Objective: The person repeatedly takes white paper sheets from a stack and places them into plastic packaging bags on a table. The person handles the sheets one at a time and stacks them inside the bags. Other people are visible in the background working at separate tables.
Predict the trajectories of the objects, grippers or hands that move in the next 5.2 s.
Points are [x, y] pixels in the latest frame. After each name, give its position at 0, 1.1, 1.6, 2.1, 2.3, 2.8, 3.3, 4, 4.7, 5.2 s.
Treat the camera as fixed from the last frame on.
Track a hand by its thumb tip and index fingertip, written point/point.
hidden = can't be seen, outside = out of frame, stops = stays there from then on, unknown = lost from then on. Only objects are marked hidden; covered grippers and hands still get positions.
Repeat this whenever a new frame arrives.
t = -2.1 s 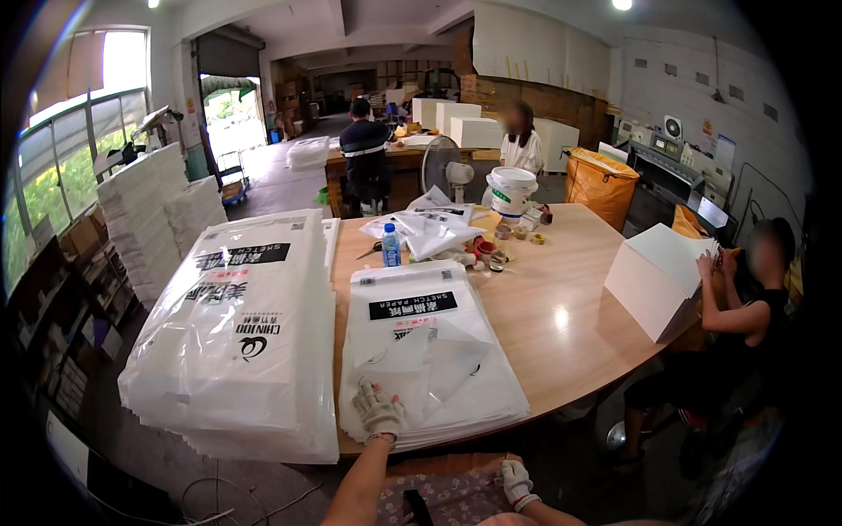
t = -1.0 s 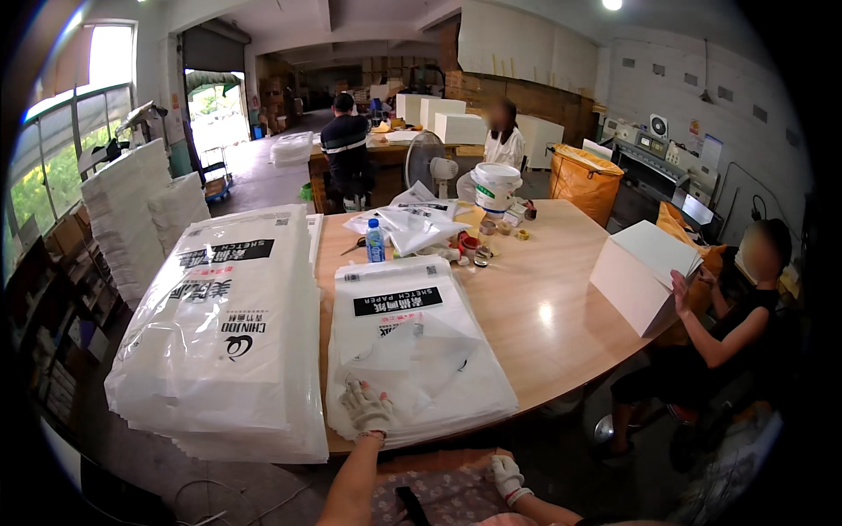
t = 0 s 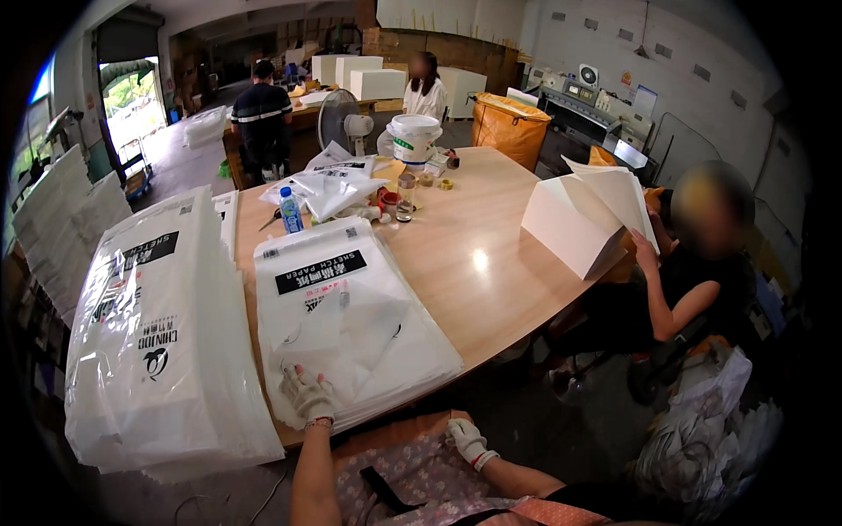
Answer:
white paper sheets: hidden [501, 282] [499, 282] [493, 335] [490, 364] [498, 355] [481, 328] [411, 371] [392, 369] [396, 398]
printed plastic bag: [342, 316] [342, 316] [342, 316] [342, 316] [342, 316] [336, 313] [332, 317] [312, 313] [370, 343] [384, 394]
left hand: [320, 378]/[296, 369] [304, 404]/[273, 388] [389, 422]/[388, 405] [457, 365]/[457, 361] [477, 411]/[465, 384] [341, 286]/[332, 280] [352, 298]/[348, 297] [387, 319]/[394, 308] [397, 416]/[396, 404] [326, 488]/[325, 477]
right hand: [452, 425]/[449, 425] [499, 400]/[500, 394] [494, 355]/[494, 335] [522, 366]/[517, 367] [525, 375]/[510, 378] [520, 399]/[518, 389] [518, 410]/[516, 403] [454, 402]/[460, 392] [468, 359]/[475, 351] [466, 438]/[460, 426]

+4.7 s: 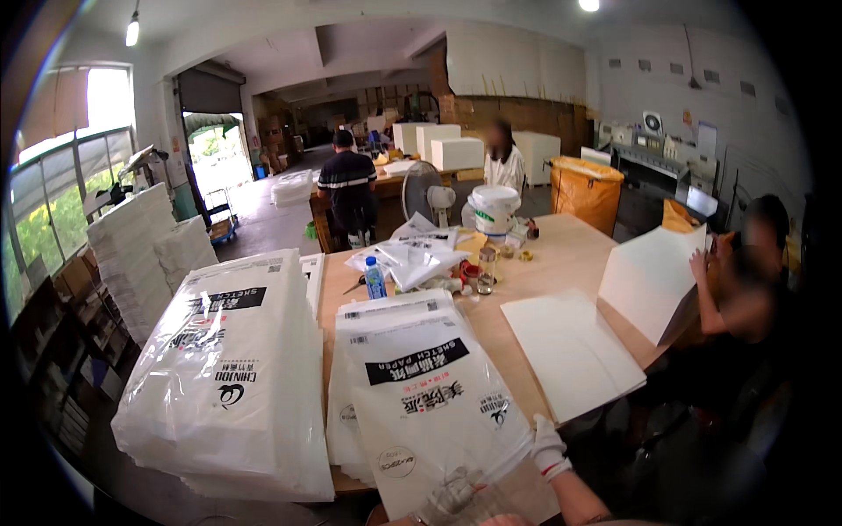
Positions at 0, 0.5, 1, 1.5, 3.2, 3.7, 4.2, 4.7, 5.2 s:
white paper sheets: [454, 434] [453, 460] [456, 462] [267, 364] hidden hidden hidden hidden hidden
printed plastic bag: [437, 408] [445, 455] [450, 454] [270, 351] [205, 334] stops
white paper sheets: [571, 351] [571, 351] [571, 351] [571, 351] [579, 419] [557, 446] [516, 432] [478, 437] [458, 447]
printed plastic bag: [388, 316] [388, 316] [388, 316] [388, 316] [388, 316] [388, 316] [403, 376] [408, 368] [447, 394]
left hand: [451, 478]/[452, 466] outside/[366, 525] outside [169, 459]/[166, 446] [505, 443]/[509, 432] [485, 471]/[487, 457] [429, 419]/[427, 422] [481, 380]/[487, 367] [443, 476]/[452, 463]
right hand: [531, 428]/[538, 420] [515, 503]/[512, 491] [558, 512]/[554, 506] [396, 442]/[387, 428] [592, 441]/[591, 444] [552, 470]/[550, 464] [559, 494]/[560, 491] [517, 497]/[526, 491] [525, 440]/[532, 423]

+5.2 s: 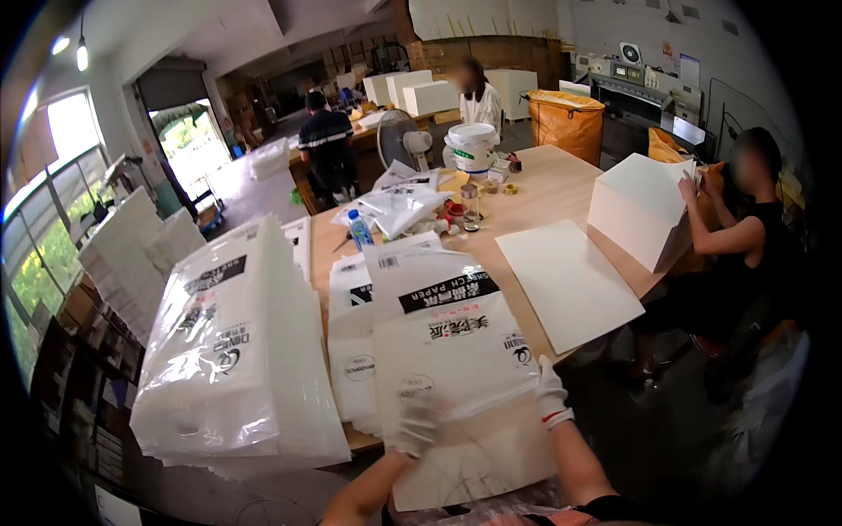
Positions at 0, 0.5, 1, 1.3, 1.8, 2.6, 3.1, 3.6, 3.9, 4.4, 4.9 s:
white paper sheets: [460, 388] [465, 406] [460, 402] [431, 396] [208, 326] hidden hidden hidden hidden hidden hidden
printed plastic bag: [450, 335] [462, 399] [456, 395] [434, 374] [207, 315] [214, 315] stops
white paper sheets: [568, 283] [568, 283] [568, 283] [568, 283] [568, 283] [580, 283] [570, 364] [562, 376] [579, 357] [483, 402] [498, 374]
printed plastic bag: [355, 309] [355, 309] [355, 309] [355, 309] [355, 309] [355, 309] [355, 309] [355, 309] [417, 321] [412, 309] [456, 321]
left hand: [457, 419]/[463, 405] [389, 489]/[400, 483] [399, 496]/[401, 491] [383, 468]/[385, 468] [129, 419]/[136, 403] [457, 435]/[456, 433] [534, 387]/[542, 378] [451, 386]/[447, 373] [445, 372]/[440, 372] [429, 275]/[431, 275] [546, 396]/[555, 372]
right hand: [535, 376]/[541, 359] [539, 458]/[532, 441] [570, 450]/[573, 432] [508, 431]/[498, 423] [281, 410]/[276, 409] [583, 359]/[586, 347] [616, 384]/[608, 388] [574, 407]/[572, 399] [601, 416]/[600, 412] [549, 458]/[555, 455] [545, 409]/[553, 397]

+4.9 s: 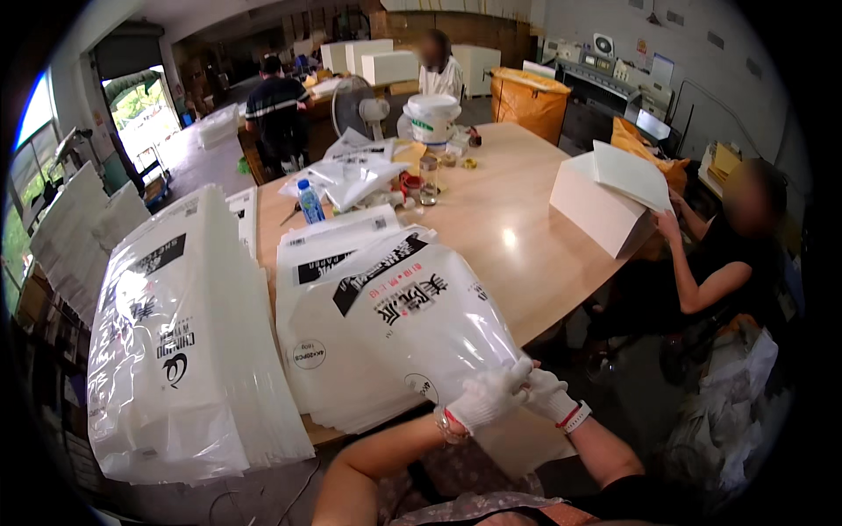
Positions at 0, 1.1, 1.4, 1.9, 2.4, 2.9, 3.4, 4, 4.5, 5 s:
white paper sheets: [460, 362] [434, 401] [434, 410] [88, 381] hidden hidden hidden hidden hidden hidden
printed plastic bag: [418, 309] [420, 385] [419, 374] [133, 283] [141, 313] stops
white paper sheets: hidden [595, 310] [595, 310] [595, 310] [595, 310] [547, 264] [569, 322] [529, 380] [507, 377] [422, 389]
printed plastic bag: [322, 283] [322, 283] [322, 283] [322, 283] [322, 283] [322, 283] [322, 283] [322, 283] [362, 313] [345, 307]
left hand: [517, 387]/[525, 363] [368, 510]/[369, 503] [410, 470]/[406, 469] unknown
right hand: [511, 397]/[518, 384] [537, 447]/[535, 432] [508, 421]/[498, 422] [277, 393]/[258, 375] [418, 401]/[417, 388] [534, 346]/[540, 327] [538, 367]/[537, 361] [527, 393]/[523, 390] [556, 424]/[560, 423] [520, 445]/[520, 439]

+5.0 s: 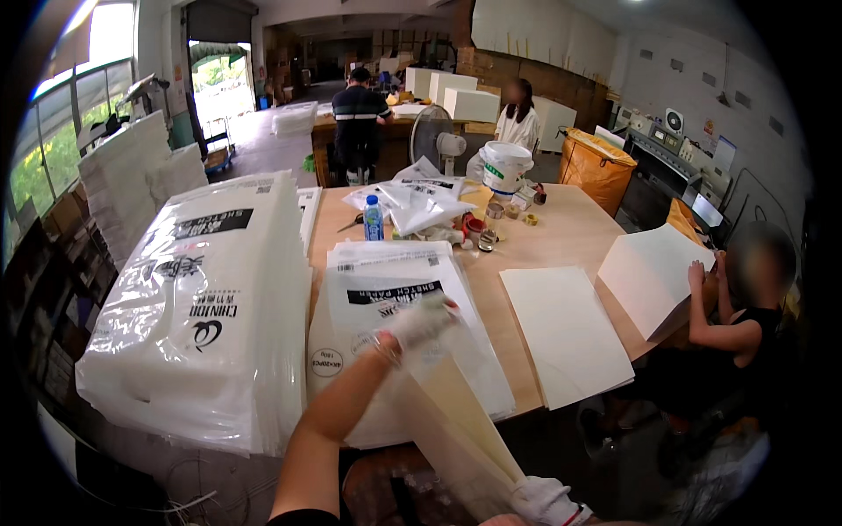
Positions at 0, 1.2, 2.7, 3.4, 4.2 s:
white paper sheets: [454, 421] [410, 434] outside hidden hidden
printed plastic bag: [401, 329] [374, 384] [384, 391] [202, 265] [202, 265]
white paper sheets: [566, 333] [566, 333] [566, 333] [566, 333] [601, 341]
left hand: [451, 317]/[456, 311] [317, 484]/[314, 479] [321, 496]/[312, 484] [189, 461]/[191, 458] [495, 419]/[497, 415]
right hand: [516, 498]/[518, 493] [512, 507]/[519, 482] [467, 472]/[453, 458] [401, 431]/[395, 422] [554, 394]/[552, 393]

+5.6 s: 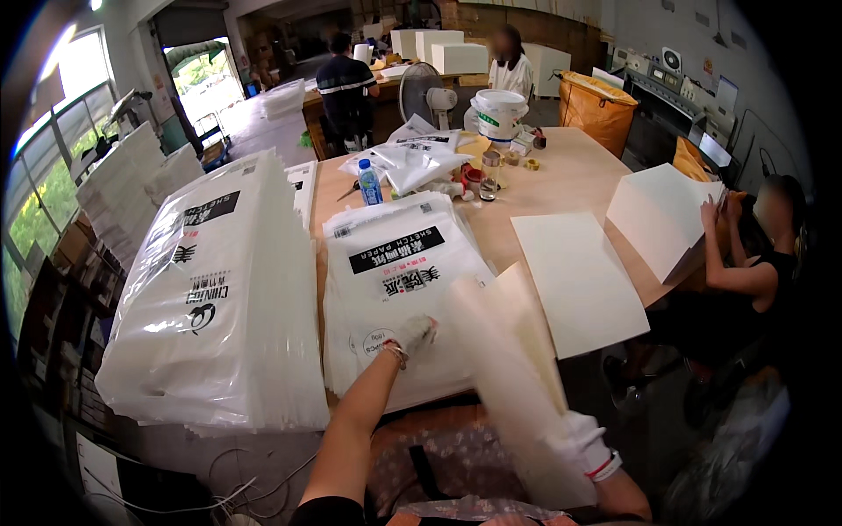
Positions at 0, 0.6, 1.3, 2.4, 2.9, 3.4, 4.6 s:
white paper sheets: [520, 381] [498, 380] [462, 390] [291, 346] hidden hidden hidden
printed plastic bag: [408, 292] [455, 303] [455, 333] [297, 302] [200, 249] stops
white paper sheets: [579, 280] [579, 280] [579, 280] [579, 280] [579, 280] [588, 281] [576, 358]
printed plastic bag: hidden [449, 293] [449, 293] [449, 293] [449, 293] [449, 293] [412, 300]
left hand: [433, 324]/[437, 326] [533, 388]/[538, 372] [371, 411]/[368, 405] [152, 435]/[154, 419] [163, 412]/[158, 404] [424, 425]/[423, 422] [430, 329]/[428, 325]
right hand: [550, 440]/[554, 436] [524, 396]/[530, 389] [534, 403]/[543, 392] [436, 371]/[422, 358] [360, 391]/[343, 377] [571, 346]/[574, 343] [591, 410]/[588, 410]

